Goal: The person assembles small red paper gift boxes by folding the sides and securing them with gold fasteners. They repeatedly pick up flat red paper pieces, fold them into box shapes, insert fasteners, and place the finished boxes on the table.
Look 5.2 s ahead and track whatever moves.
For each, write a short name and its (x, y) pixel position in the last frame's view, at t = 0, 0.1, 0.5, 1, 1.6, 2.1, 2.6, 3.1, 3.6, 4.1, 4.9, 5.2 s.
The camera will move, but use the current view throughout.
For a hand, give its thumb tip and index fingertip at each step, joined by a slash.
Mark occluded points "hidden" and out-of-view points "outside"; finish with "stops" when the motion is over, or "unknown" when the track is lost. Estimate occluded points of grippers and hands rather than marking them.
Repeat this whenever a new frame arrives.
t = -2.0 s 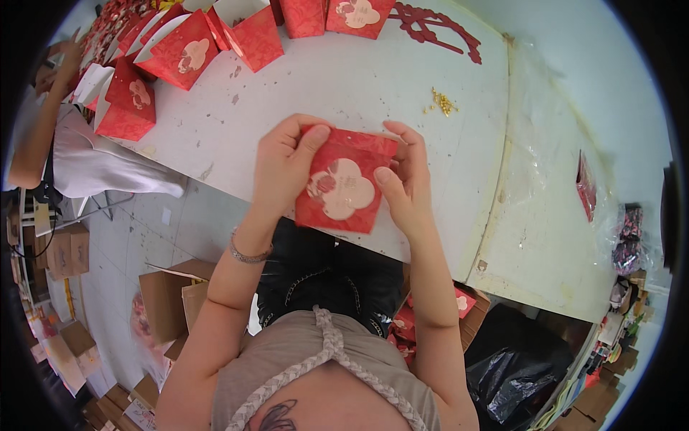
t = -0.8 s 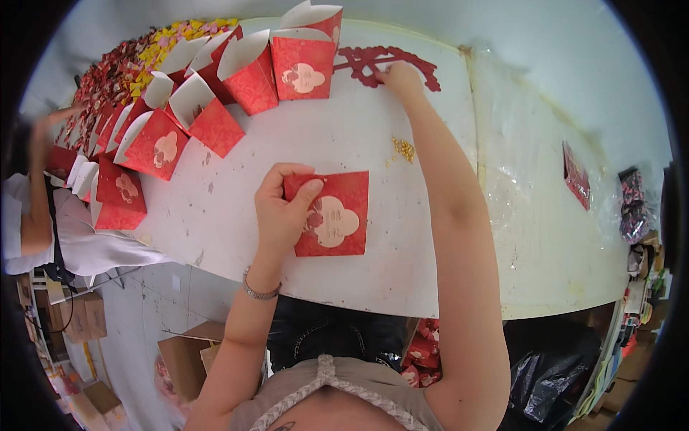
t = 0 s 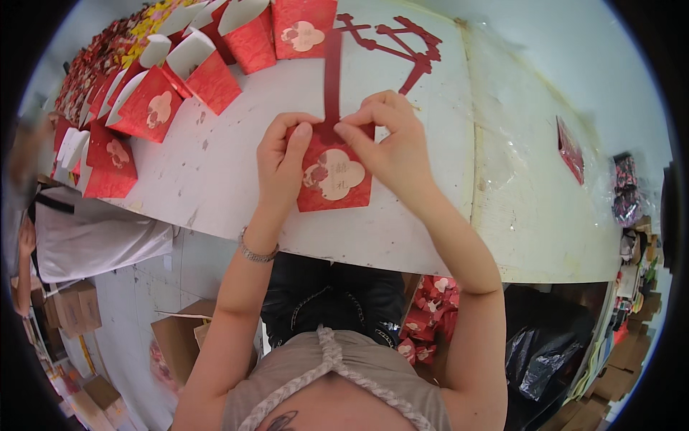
red paper gift box: (336, 167) (336, 175) (331, 192) (331, 198) (329, 212) (329, 216) (332, 208) (323, 209) (317, 212) (320, 216) (336, 223) (353, 233)
dark red handle strap: (333, 84) (319, 104) (316, 110) (326, 194) (332, 138) (316, 195) (301, 207) (303, 228) (310, 235) (309, 212) (333, 196) (387, 222)
small gold fastener: hidden hidden hidden (340, 182) (330, 190) (326, 212) hidden hidden hidden hidden hidden hidden
left hand: (316, 128)/(311, 120) (322, 142)/(314, 132) (317, 157)/(310, 142) (318, 170)/(320, 163) (320, 184)/(315, 168) (304, 185)/(323, 169) (297, 195)/(307, 183) (294, 232)/(308, 196) (321, 241)/(333, 215) (309, 217)/(312, 206) (319, 207)/(320, 195) (339, 216)/(347, 188)
right hand: (342, 131)/(349, 127) (346, 141)/(353, 135) (389, 126)/(387, 120) (343, 189)/(343, 175) (333, 194)/(348, 181) (330, 218)/(350, 210) (324, 221)/(351, 211) (331, 228)/(336, 210) (330, 231)/(335, 222) (328, 223)/(337, 208) (337, 206)/(335, 191) (385, 222)/(383, 217)

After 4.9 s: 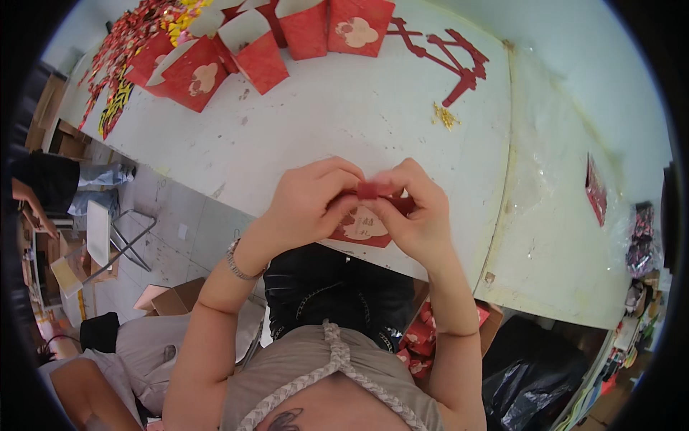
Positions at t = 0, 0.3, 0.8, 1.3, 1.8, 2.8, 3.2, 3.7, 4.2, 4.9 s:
red paper gift box: (366, 218) (380, 230) hidden hidden hidden hidden hidden hidden hidden hidden
red paper gift box: (256, 54) (256, 54) (377, 115) (377, 150) (379, 173) (368, 199) (378, 117) (371, 156) (390, 167) (384, 194)
dark red handle strap: (368, 191) (416, 225) hidden hidden hidden hidden hidden hidden hidden hidden
dark red handle strap: hidden hidden hidden hidden hidden hidden (467, 92) (460, 95) (408, 88) (398, 123)
left hand: (351, 199)/(355, 187) (370, 211)/(383, 185) (390, 142)/(380, 115) (346, 134)/(345, 109) (364, 144)/(355, 149) (356, 149)/(358, 148) (383, 155)/(373, 119) (362, 123)/(356, 111) (380, 126)/(378, 112) (374, 153)/(368, 150)
right hand: (370, 201)/(372, 185) (413, 225)/(412, 220) (382, 198)/(411, 162) (412, 157)/(420, 141) (410, 139)/(410, 131) (404, 160)/(394, 157) (373, 166)/(373, 135) (477, 85)/(467, 70) (412, 130)/(417, 128) (444, 134)/(447, 130)

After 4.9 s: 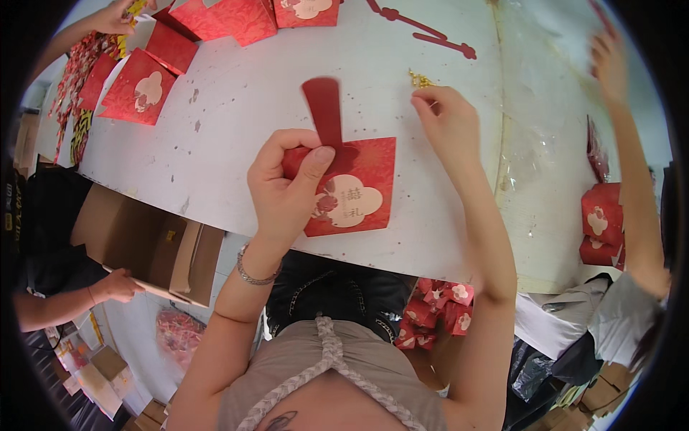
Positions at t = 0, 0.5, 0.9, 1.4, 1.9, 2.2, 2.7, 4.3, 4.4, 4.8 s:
red paper gift box: (347, 189) (341, 188) (345, 191) (358, 203) (332, 200) (343, 200) (328, 195) (362, 204) (363, 204) (365, 212)
dark red handle strap: (326, 119) (339, 130) (351, 238) (375, 191) (394, 178) (444, 170) (498, 146) (391, 239) (391, 241) (379, 251)
small gold fastener: (413, 96) (335, 166) (340, 175) (345, 187) (351, 200) hidden hidden hidden hidden hidden
left hand: (323, 147)/(315, 145) (325, 157)/(321, 149) (332, 173)/(338, 168) (358, 190)/(352, 185) (323, 156)/(356, 136) (323, 177)/(341, 160) (315, 180)/(316, 172) (329, 220)/(369, 203) (331, 220)/(369, 203) (346, 222)/(356, 210)
right hand: (415, 102)/(417, 97) (348, 184)/(346, 174) (360, 192)/(360, 183) (363, 204)/(381, 187) (358, 207)/(383, 190) (354, 214)/(386, 204) (364, 209)/(386, 205) (383, 227)/(385, 219) (383, 225)/(386, 218) (381, 227)/(389, 228)

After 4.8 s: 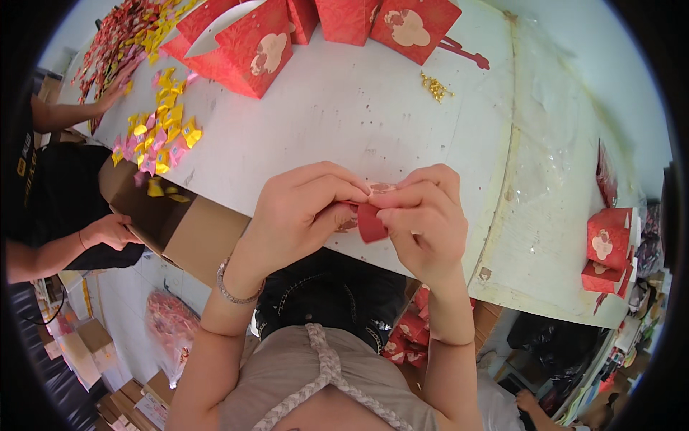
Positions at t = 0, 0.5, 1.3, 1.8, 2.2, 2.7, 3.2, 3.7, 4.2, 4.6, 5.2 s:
red paper gift box: (368, 207) (377, 209) (464, 354) hidden hidden hidden hidden hidden hidden hidden hidden
red paper gift box: (248, 50) (248, 50) (270, 47) (350, 149) (374, 160) (382, 168) (372, 181) (366, 190) (360, 204) (357, 214) (360, 153)
dark red handle strap: (371, 223) (382, 196) hidden hidden hidden hidden hidden hidden hidden hidden hidden
left hand: (345, 206)/(356, 193) (357, 213)/(360, 198) (287, 88)/(275, 66) (331, 189)/(290, 129) (332, 198)/(335, 143) (348, 169)/(351, 163) (352, 150)/(352, 145) (345, 140)/(356, 131) (350, 154)/(353, 138) (343, 152)/(349, 153) (336, 135)/(344, 109)
right hand: (381, 217)/(387, 215) (371, 215)/(395, 218) (471, 317)/(495, 295) (346, 212)/(394, 176) (372, 197)/(412, 177) (421, 167)/(410, 171) (401, 163)/(411, 171) (399, 152)/(400, 143) (383, 162)/(386, 143) (387, 172)/(382, 172) (382, 165)/(388, 142)

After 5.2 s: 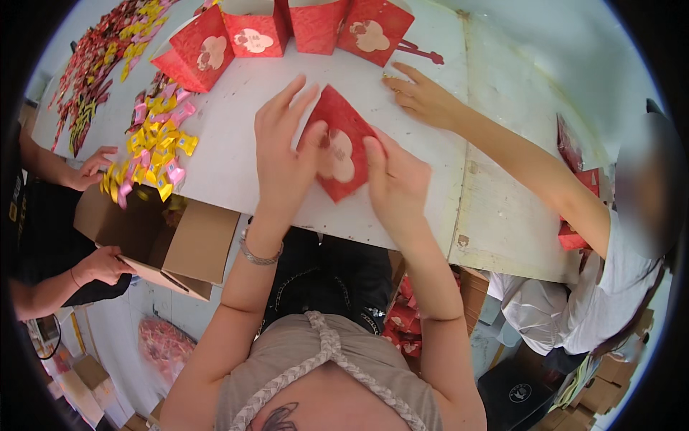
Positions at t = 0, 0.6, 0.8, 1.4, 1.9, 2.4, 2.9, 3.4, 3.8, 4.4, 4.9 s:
red paper gift box: (338, 145) (303, 130) (315, 129) (318, 131) (316, 135) (325, 138) (328, 136) stops
red paper gift box: (374, 30) (378, 24) (390, 18) (377, 24) (450, 9) (460, 29) stops
dark red handle strap: hidden hidden hidden hidden hidden hidden hidden hidden (349, 20) (360, 15) (409, 49)
dark red handle strap: hidden hidden hidden hidden (354, 13) (354, 13) (354, 13) (354, 13) (366, 10) (434, 55) (434, 55)
red and gold wrapped candy: hidden hidden hidden hidden (392, 7) outside outside hidden hidden hidden hidden
left hand: (319, 128)/(323, 107) (281, 114)/(276, 107) (293, 110)/(288, 105) (301, 116)/(294, 112) (299, 119)/(293, 114) (304, 132)/(297, 123) (306, 138)/(301, 130) (306, 132)/(300, 125) (304, 132)/(298, 125) (308, 117)/(302, 112) (307, 111)/(304, 108)
right hand: (358, 150)/(361, 131) (391, 27)/(403, 28) (407, 25)/(415, 30) outside (453, 8)/(487, 3) (382, 5)/outside outside outside (367, 27)/(369, 20) (370, 17)/(370, 12) (430, 54)/(428, 54)

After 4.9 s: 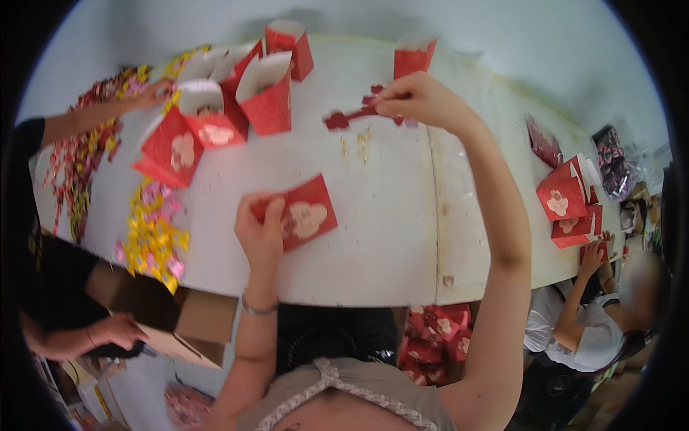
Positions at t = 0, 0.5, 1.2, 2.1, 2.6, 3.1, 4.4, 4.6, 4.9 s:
red paper gift box: (299, 214) (343, 241) (332, 240) (336, 245) (338, 252) (337, 253) (342, 244) stops
dark red handle strap: (361, 112) (349, 199) (312, 223) (342, 279) (376, 270) (389, 258) (311, 256) (312, 263) (309, 264)
left hand: (278, 197)/(276, 195) (338, 211)/(334, 205) (321, 215)/(313, 207) (316, 233)/(322, 230) (326, 247)/(328, 239) (340, 260)/(329, 245) (314, 239)/(326, 225) (313, 245)/(325, 233) (314, 243)/(320, 241)
right hand: (382, 111)/(381, 110) (364, 174)/(369, 172) (379, 160)/(386, 160) (335, 243)/(344, 240) (339, 254)/(350, 246) (333, 259)/(354, 243) (326, 271)/(354, 276) stops

